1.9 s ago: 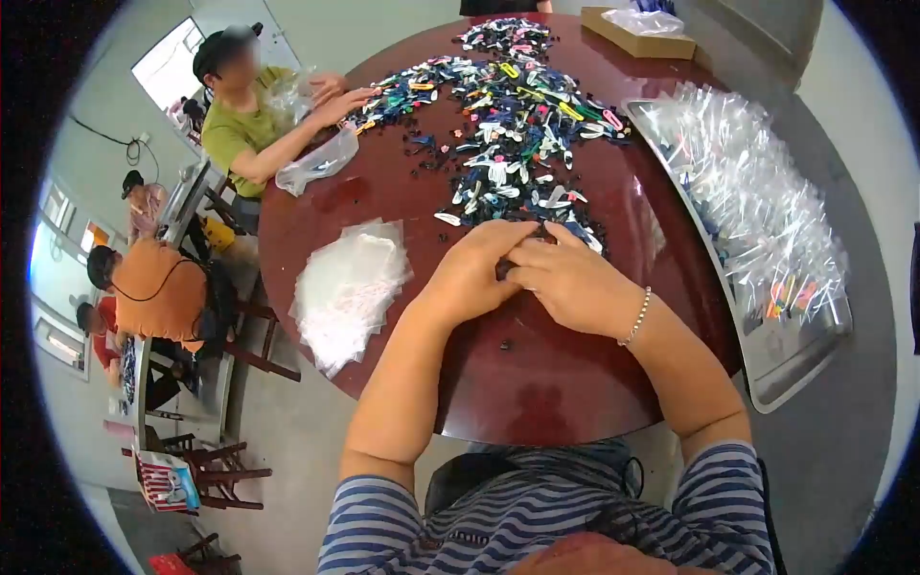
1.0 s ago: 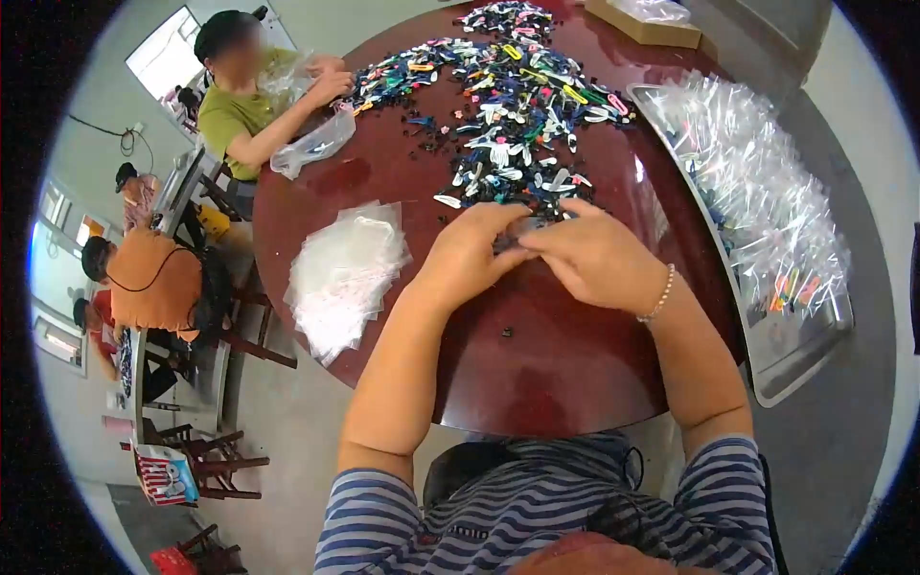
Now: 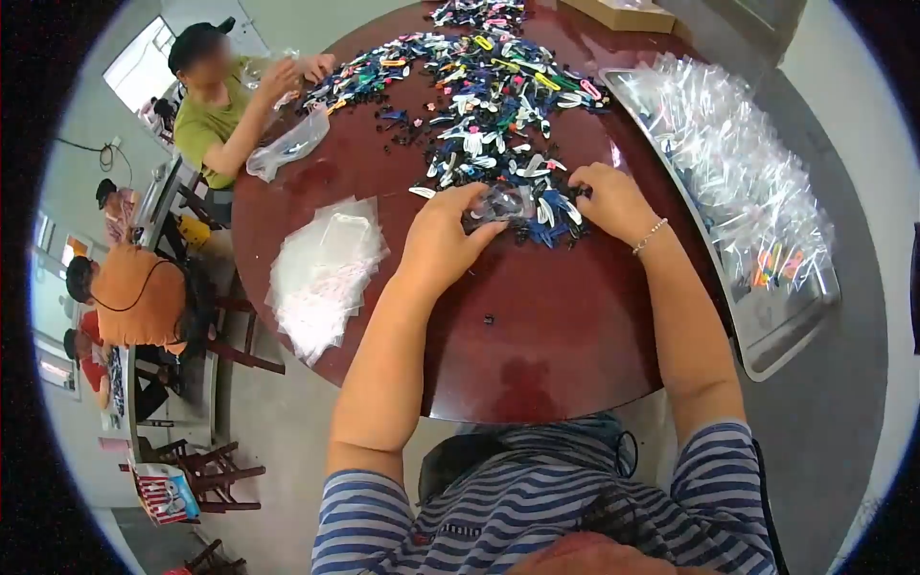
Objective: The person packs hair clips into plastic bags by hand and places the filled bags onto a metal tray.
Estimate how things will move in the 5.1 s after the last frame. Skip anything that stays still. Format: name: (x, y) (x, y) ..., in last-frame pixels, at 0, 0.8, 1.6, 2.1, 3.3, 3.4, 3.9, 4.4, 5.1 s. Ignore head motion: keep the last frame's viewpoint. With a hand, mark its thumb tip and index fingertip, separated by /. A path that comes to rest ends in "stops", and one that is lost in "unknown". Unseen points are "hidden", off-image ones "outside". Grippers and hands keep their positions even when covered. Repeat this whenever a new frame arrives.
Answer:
clear plastic bag: (505, 204) (501, 212) (511, 210) (492, 190) (502, 212) (506, 213) (480, 196) (554, 158) (751, 264)
white hair clip: hidden hidden hidden (555, 167) (506, 213) (508, 219) (494, 224) (568, 191) (755, 285)
left hand: (496, 226)/(480, 189) (490, 229)/(477, 188) (499, 234)/(487, 192) (486, 219)/(467, 183) (498, 234)/(486, 189) (501, 234)/(492, 189) (467, 190)/(508, 185) (507, 212)/(515, 204) (523, 228)/(527, 217)
right hand: (582, 198)/(577, 186) (536, 215)/(522, 197) (531, 205)/(528, 189) (565, 190)/(567, 178) (533, 210)/(525, 201) (531, 203)/(521, 192) (526, 208)/(518, 160) (574, 159)/(577, 157) (766, 253)/(766, 249)

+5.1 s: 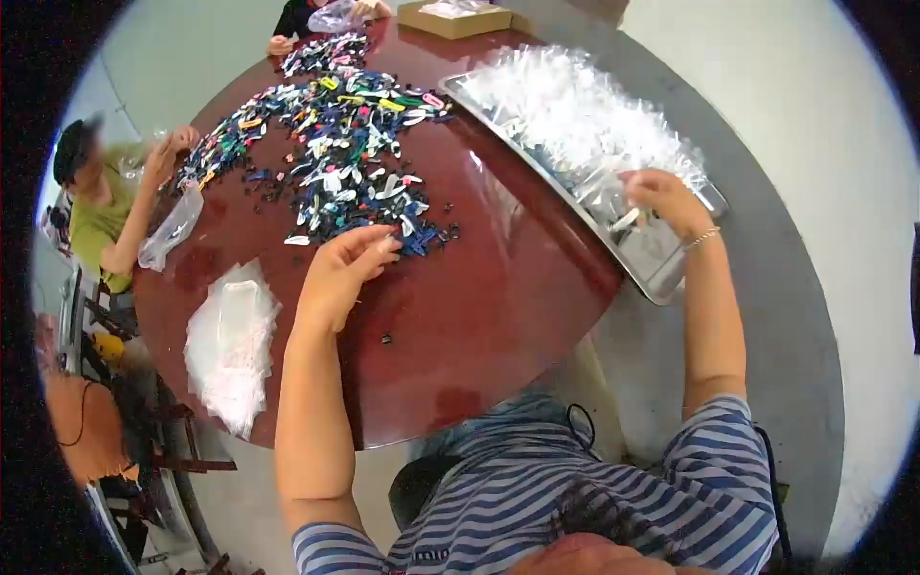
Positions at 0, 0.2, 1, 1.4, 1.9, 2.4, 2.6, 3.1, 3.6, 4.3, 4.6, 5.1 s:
clear plastic bag: (618, 206) (609, 210) (711, 194) (716, 203) (703, 203) stops
white hair clip: (625, 220) (618, 232) (710, 201) (708, 211) (705, 211) stops
clear plastic bag: hidden hidden hidden hidden hidden hidden hidden hidden hidden (243, 305) (243, 311) (262, 310)
left hand: (387, 242)/(390, 232) (386, 243)/(390, 233) (386, 240)/(389, 230) (381, 240)/(384, 230) (389, 242)/(390, 231) (292, 301)/(273, 293) (250, 336)/(222, 320) (225, 343)/(198, 339) (271, 321)/(272, 321) (253, 309)/(253, 317) (252, 305)/(243, 321) (261, 304)/(245, 341)
right hand: (630, 190)/(629, 188) (615, 215)/(613, 199) (722, 192)/(723, 192) (731, 200)/(733, 200) (693, 147)/(708, 127) (386, 244)/(372, 225) (405, 228)/(394, 209) (402, 234)/(392, 218) (400, 237)/(392, 230) stops

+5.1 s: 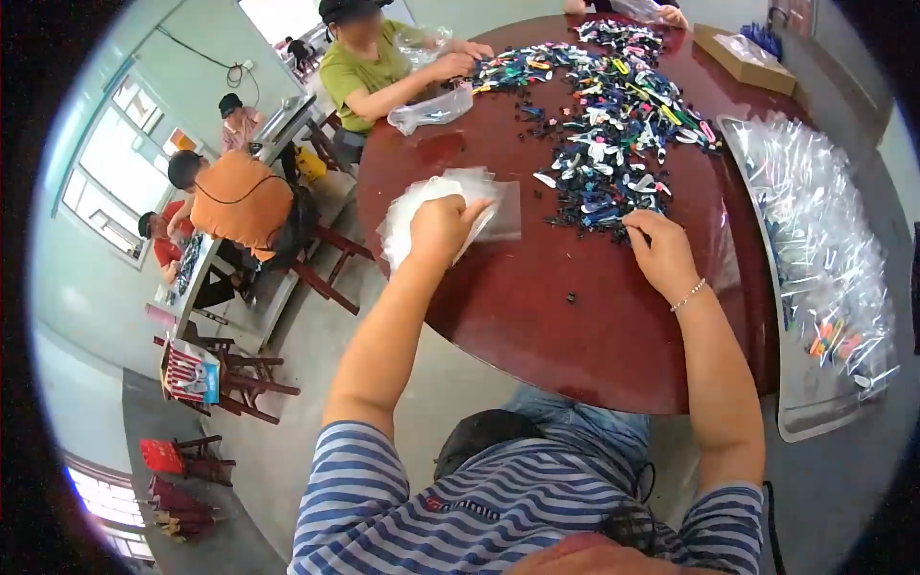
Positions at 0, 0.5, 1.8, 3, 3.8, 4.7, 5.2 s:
clear plastic bag: (487, 211) (581, 254) (639, 200) (626, 216) (647, 222) (635, 239) (629, 221)
left hand: (490, 206)/(457, 224) (585, 189)/(556, 219) (616, 226)/(616, 222) (612, 227)/(610, 222) (606, 232)/(617, 215) (621, 275)/(643, 225) (619, 261)/(622, 244)
right hand: (635, 228)/(631, 221) (606, 233)/(612, 197) (640, 225)/(641, 205) (635, 225)/(633, 212) (627, 241)/(625, 233) (608, 274)/(610, 259) (646, 222)/(645, 209)

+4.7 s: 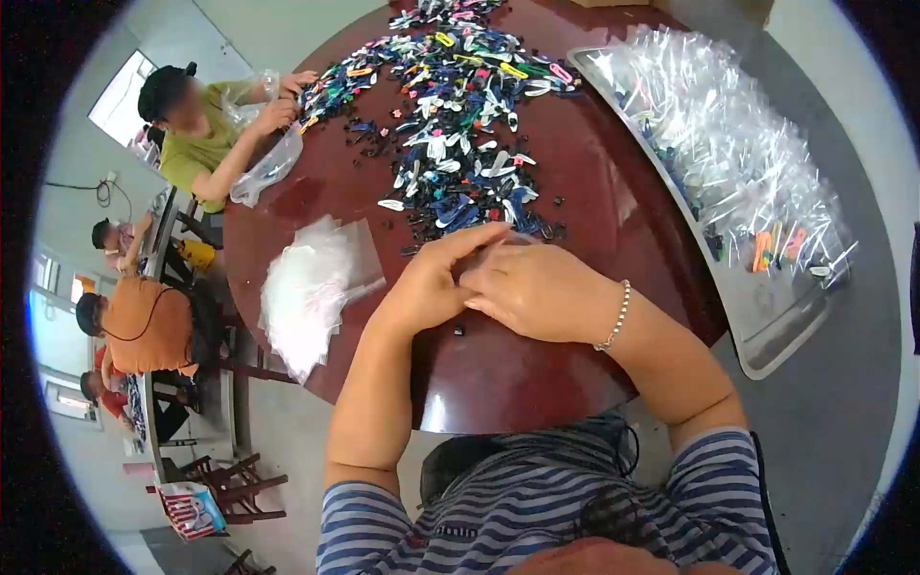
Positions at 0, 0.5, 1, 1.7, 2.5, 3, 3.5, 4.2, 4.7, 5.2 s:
clear plastic bag: (497, 250) (492, 230) (481, 205) (468, 203) (454, 204) (424, 181) (438, 186) (448, 188) (448, 194) (460, 192)
white hair clip: hidden hidden hidden hidden hidden (506, 177) (519, 161) (527, 150) (522, 156) (459, 175)
left hand: (499, 294)/(503, 227) (492, 276)/(489, 254) (479, 252)/(474, 231) (469, 242)/(462, 223) (469, 244)/(465, 223) (434, 214)/(432, 204) (447, 222)/(445, 210) (455, 228)/(454, 214) (462, 230)/(459, 217) (466, 238)/(465, 219)
right hand: (479, 308)/(475, 289) (498, 235)/(493, 218) (550, 191)/(551, 176) (516, 179)/(518, 159) (455, 208)/(446, 195) (520, 177)/(521, 168) (533, 169)/(534, 165) (537, 156)/(539, 151) (532, 165)/(534, 157) (480, 184)/(475, 172)

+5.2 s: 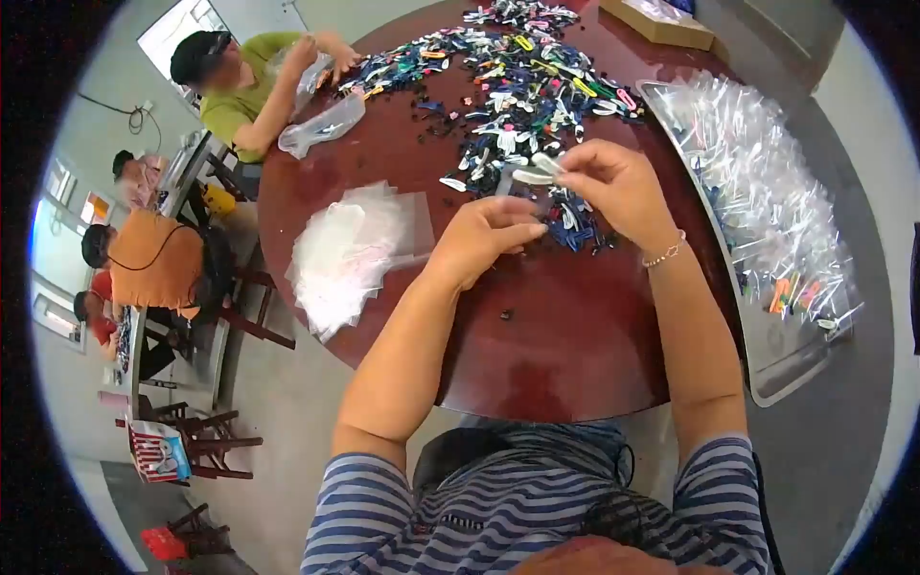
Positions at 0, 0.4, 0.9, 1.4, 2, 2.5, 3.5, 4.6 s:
clear plastic bag: (523, 187) (527, 191) (679, 203) (837, 280) (838, 314) (826, 320) stops
white hair clip: (548, 165) (538, 221) (680, 195) (824, 312) hidden hidden hidden hidden
clear plastic bag: hidden hidden hidden hidden hidden hidden (397, 233) (465, 240)
clear plastic bag: (411, 230) (411, 230) (411, 230) (411, 230) (411, 230) (411, 230) (399, 235) (401, 276)
left hand: (536, 226)/(534, 210) (541, 231)/(554, 212) outside/(605, 571) outside outside outside outside (499, 313)/(486, 272)
right hand: (564, 179)/(562, 166) (549, 184)/(540, 172) (706, 172)/(704, 175) (851, 270)/(847, 265) (849, 321)/(848, 319) (860, 300)/(875, 294) (430, 256)/(423, 245) (512, 224)/(503, 217)

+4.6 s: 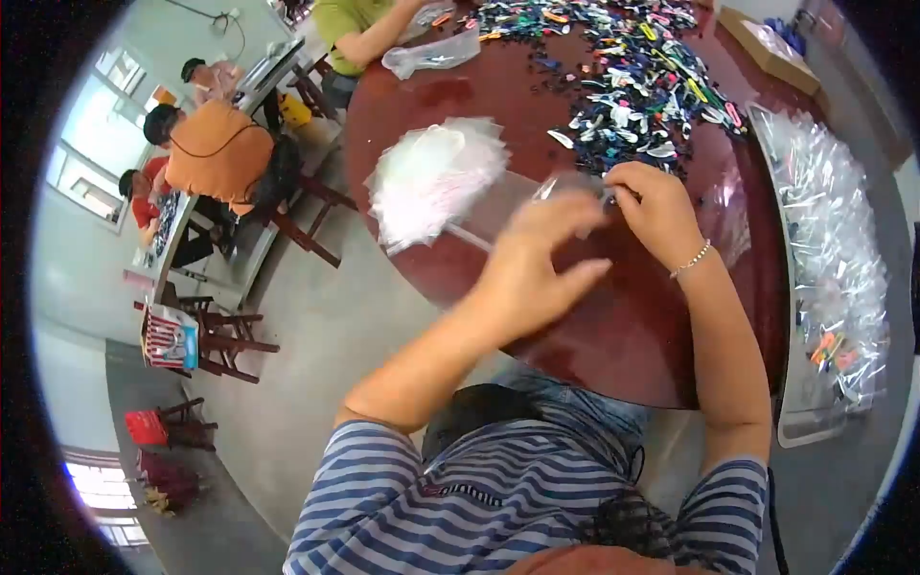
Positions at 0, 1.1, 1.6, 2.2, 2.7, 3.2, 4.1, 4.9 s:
clear plastic bag: (572, 191) (648, 174) (623, 185) (626, 182) (632, 185) (650, 176) (631, 163) (594, 126)
left hand: (599, 266)/(599, 221) (624, 193)/(627, 182) (621, 193)/(629, 178) (624, 206)/(634, 166) (634, 215)/(633, 135) (629, 210)/(630, 189) (627, 195)/(628, 182) (605, 158)/(602, 151)
right hand: (621, 190)/(615, 180) (642, 194)/(645, 184) (640, 200)/(638, 191) (642, 208)/(640, 195) (668, 202)/(661, 201) (646, 205)/(644, 195) (651, 186)/(650, 177) (637, 209)/(636, 195)

